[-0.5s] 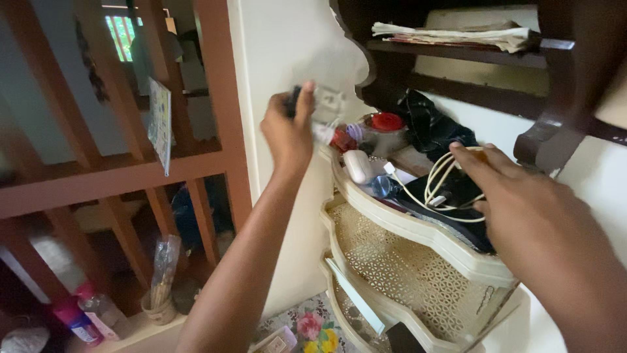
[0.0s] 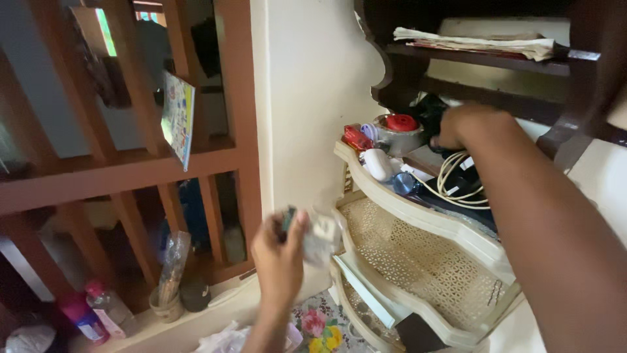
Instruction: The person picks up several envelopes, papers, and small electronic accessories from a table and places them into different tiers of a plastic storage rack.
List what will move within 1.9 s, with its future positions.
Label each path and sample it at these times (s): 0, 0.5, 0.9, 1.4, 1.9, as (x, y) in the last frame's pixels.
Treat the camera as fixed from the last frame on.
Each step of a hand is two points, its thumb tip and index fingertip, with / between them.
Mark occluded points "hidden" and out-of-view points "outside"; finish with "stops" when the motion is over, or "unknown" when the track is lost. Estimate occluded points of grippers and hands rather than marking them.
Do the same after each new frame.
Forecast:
clear glass perfume bottle with black cap: (315, 233) (335, 292) (323, 325) outside outside
glossy black pouch: (431, 118) (400, 117) (291, 156) outside outside
left hand: (300, 217)/(299, 221) (324, 274)/(320, 270) (311, 309)/(308, 294) outside outside
right hand: (438, 147)/(455, 134) (447, 102)/(432, 83) (339, 159)/(329, 142) outside outside

